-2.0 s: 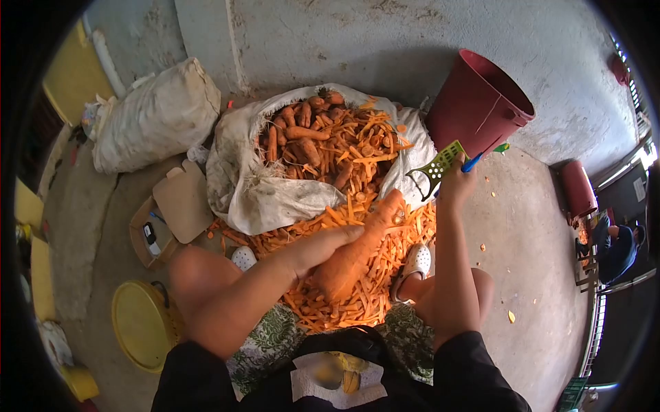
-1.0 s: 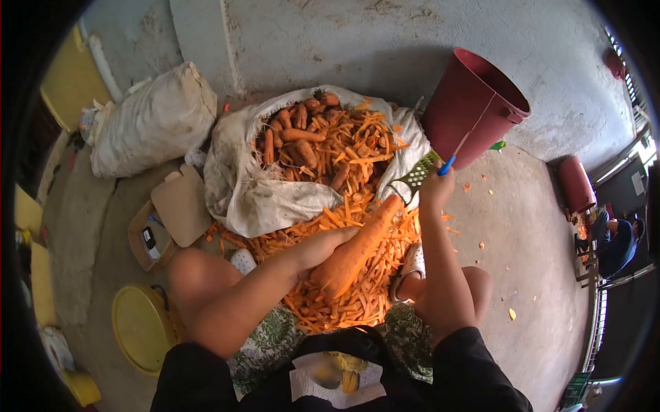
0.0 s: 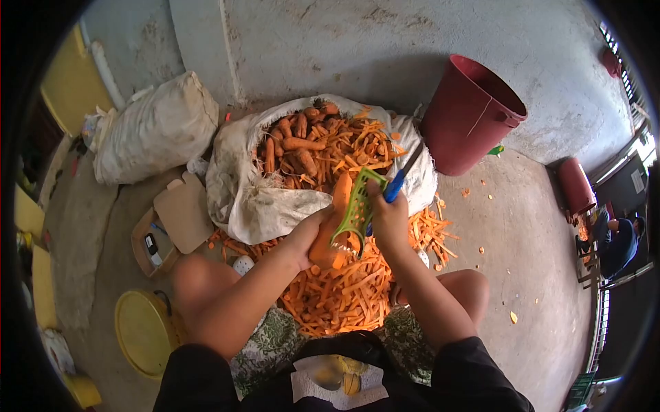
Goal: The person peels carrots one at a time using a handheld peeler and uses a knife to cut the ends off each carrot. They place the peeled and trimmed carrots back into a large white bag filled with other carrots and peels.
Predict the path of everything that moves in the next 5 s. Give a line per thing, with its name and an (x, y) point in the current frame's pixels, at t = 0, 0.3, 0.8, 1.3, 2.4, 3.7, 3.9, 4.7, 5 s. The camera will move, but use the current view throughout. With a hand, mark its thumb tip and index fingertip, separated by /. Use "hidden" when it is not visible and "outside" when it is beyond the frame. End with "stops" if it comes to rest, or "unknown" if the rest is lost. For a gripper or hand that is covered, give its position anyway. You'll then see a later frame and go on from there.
long thick carrot: (331, 227) (337, 223) (352, 261) (336, 243) (324, 234) (309, 236) (334, 262) (344, 209) (354, 227)
green handheld peeler: (357, 212) (348, 223) (415, 178) (343, 218) (402, 204) (357, 246) (364, 221) (380, 239) (384, 240)
blue-handled knife: (401, 176) (388, 187) (451, 166) (379, 183) (433, 166) (339, 209) (357, 186) (392, 183) (397, 183)
left hand: (332, 207)/(347, 213) (332, 210)/(351, 214) (354, 238)/(357, 250) (330, 210)/(347, 217) (341, 227)/(340, 231) (327, 242)/(323, 239) (342, 269)/(338, 255) (303, 204)/(310, 192) (349, 255)/(347, 236)
right hand: (371, 180)/(370, 189) (363, 191)/(361, 201) (439, 164)/(433, 171) (360, 185)/(359, 193) (413, 170)/(410, 176) (349, 218)/(347, 210) (361, 200)/(366, 202) (372, 199)/(363, 198) (380, 199)/(376, 205)

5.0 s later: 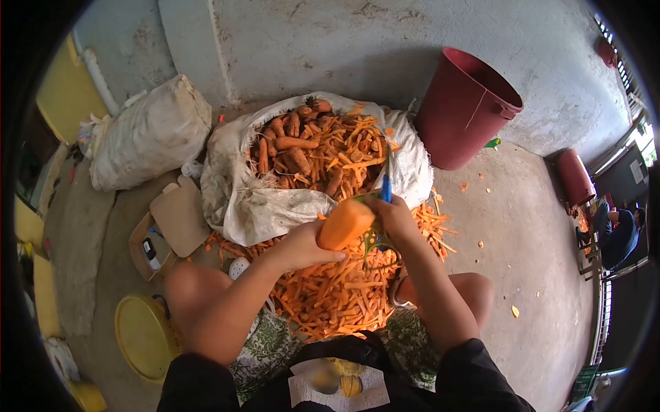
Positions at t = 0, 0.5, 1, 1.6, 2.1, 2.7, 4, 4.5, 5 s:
long thick carrot: (343, 226) (333, 209) (332, 213) (333, 227) (314, 226) (322, 272) hidden hidden hidden
green handheld peeler: (375, 239) (374, 251) (371, 248) (372, 250) (370, 225) (350, 278) (419, 191) (406, 200) (400, 205)
blue-handled knife: (387, 179) (356, 220) (360, 218) (362, 215) (381, 182) (349, 242) (443, 160) (408, 182) (400, 191)
left hand: (339, 255)/(338, 235) (337, 229)/(332, 207) (330, 233)/(323, 212) (330, 260)/(334, 236) (313, 236)/(319, 208) (286, 250)/(286, 223) (284, 253)/(277, 249) (285, 210)/(284, 197) (300, 224)/(290, 226)
right hand: (370, 197)/(366, 203) (372, 230)/(370, 222) (370, 227)/(373, 223) (363, 224)/(360, 219) (363, 198)/(354, 204) (337, 257)/(336, 268) (424, 166)/(420, 174) (402, 184)/(408, 189) (395, 196)/(402, 198)

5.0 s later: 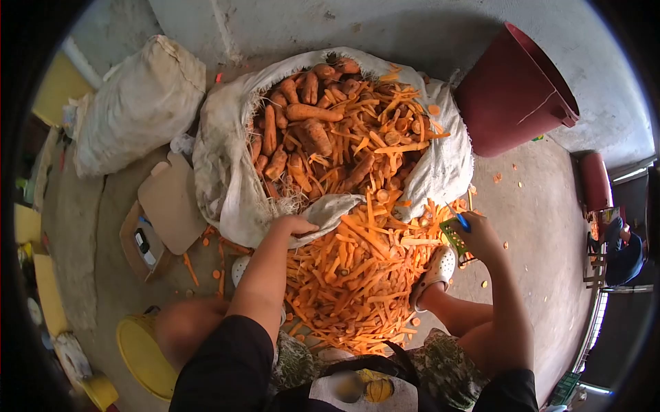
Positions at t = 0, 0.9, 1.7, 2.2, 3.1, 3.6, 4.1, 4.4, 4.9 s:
short stubby carrot: hidden hidden hidden (316, 148) (404, 360) (374, 366) (360, 342) (350, 326) (351, 322)
green handheld peeler: (457, 237) (457, 231) (452, 232) (457, 230) (458, 324) (448, 320) (422, 324) (410, 334) (397, 334)
blue-handled knife: (460, 218) (463, 215) (459, 216) (460, 207) (507, 266) (484, 269) (414, 295) (397, 309) (382, 305)
left hand: (318, 229)/(304, 225) (302, 160)/(295, 152) (293, 179)/(287, 166) (305, 144)/(304, 139) (365, 358)/(423, 354) (332, 364)/(400, 355) (376, 367)/(358, 322) (353, 341)/(327, 314) (358, 343)/(339, 313)
right hand: (453, 225)/(459, 226) (456, 221)/(461, 223) (453, 222)/(457, 225) (458, 218)/(461, 217) (478, 293)/(477, 300) (460, 293)/(452, 292) (425, 310)/(430, 296) (410, 319)/(419, 311) (398, 316)/(400, 307)

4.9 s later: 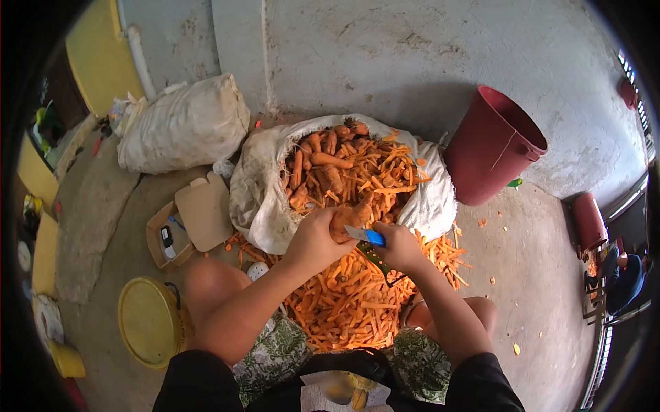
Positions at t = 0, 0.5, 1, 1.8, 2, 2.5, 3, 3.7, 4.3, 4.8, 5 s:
short stubby carrot: (349, 220) (351, 221) (355, 239) (370, 259) (373, 258) (370, 257) (385, 287) (381, 284) (384, 278) (373, 265) (380, 268)
green handheld peeler: (377, 261) (375, 264) (390, 248) (379, 230) (383, 229) (397, 218) (422, 216) (419, 215) (410, 213) (382, 236) (413, 215)
blue-handled knife: (367, 235) (367, 234) (391, 215) (418, 198) (414, 199) (437, 195) (454, 201) (451, 200) (442, 195) (417, 210) (446, 199)
left hand: (351, 239)/(343, 214) (350, 238)/(337, 210) (370, 258)/(364, 227) (355, 230)/(379, 237) (361, 231)/(382, 241) (363, 235)/(382, 246) (389, 259)/(402, 276) (390, 257)/(398, 279) (384, 254)/(395, 269) (372, 233)/(388, 244) (381, 241)/(394, 255)
right hand: (377, 244)/(378, 238) (370, 248)/(369, 244) (388, 228)/(391, 236) (397, 200)/(391, 217) (400, 202)/(396, 218) (416, 195)/(405, 207) (441, 200)/(432, 211) (439, 197)/(430, 205) (430, 194)/(421, 208) (401, 208)/(396, 223) (433, 197)/(423, 207)

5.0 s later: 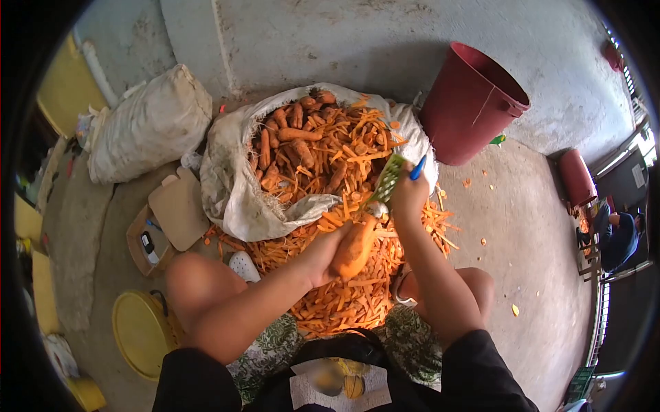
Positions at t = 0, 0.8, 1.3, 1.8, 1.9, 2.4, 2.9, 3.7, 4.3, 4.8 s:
short stubby carrot: (354, 249) (354, 254) (347, 242) (341, 244) (343, 246) (343, 240) (356, 249) (348, 242) stops
green handheld peeler: (386, 184) (386, 187) (353, 211) (357, 201) (347, 213) (369, 190) (395, 180) (359, 204) (395, 180) (354, 211)
blue-handled knife: (422, 163) (423, 165) (391, 175) (400, 170) (384, 179) (414, 162) (432, 163) (398, 171) (431, 163) (390, 178)
left hand: (350, 219)/(368, 233) (350, 224)/(365, 234) (336, 209)/(357, 216) (338, 212)/(359, 220) (336, 212)/(356, 216) (339, 213)/(356, 221) (350, 220)/(369, 233) (346, 213)/(362, 220) (345, 216)/(364, 233) (336, 211)/(359, 221)
right hand: (407, 162)/(396, 175) (409, 163)/(400, 176) (371, 176)/(369, 195) (376, 172)/(369, 188) (364, 179)/(362, 196) (391, 162)/(382, 177) (418, 160)/(406, 172) (374, 173)/(372, 189) (415, 162)/(407, 172) (371, 178)/(368, 191)

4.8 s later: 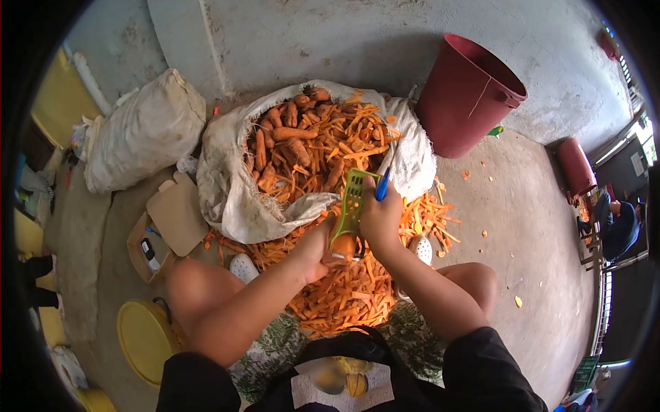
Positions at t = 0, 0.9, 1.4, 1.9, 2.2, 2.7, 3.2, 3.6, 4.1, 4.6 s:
short stubby carrot: (343, 243) (343, 243) (357, 256) (313, 204) (312, 195) (328, 208) (315, 202) (325, 203) (326, 210) (347, 256)
green handheld peeler: (351, 211) (349, 212) (391, 179) (368, 231) (358, 235) (354, 239) (366, 233) (363, 239) (369, 246) (392, 217)
blue-handled knife: (387, 176) (386, 177) (425, 157) (351, 191) (352, 199) (361, 182) (346, 199) (341, 205) (347, 217) (385, 177)
left hand: (333, 212)/(356, 222) (333, 213)/(356, 222) (348, 224)/(367, 238) (322, 222)/(309, 199) (331, 206)/(324, 191) (336, 222)/(323, 196) (332, 217)/(321, 192) (340, 223)/(331, 201) (338, 236)/(336, 208) (353, 282)/(358, 247)
right hand: (368, 177)/(365, 190) (365, 179)/(366, 196) (408, 159)/(403, 169) (357, 207)/(361, 206) (348, 217)/(353, 220) (347, 201)/(346, 210) (361, 204)/(367, 200) (353, 218)/(364, 213) (357, 222)/(367, 215) (382, 194)/(379, 195)

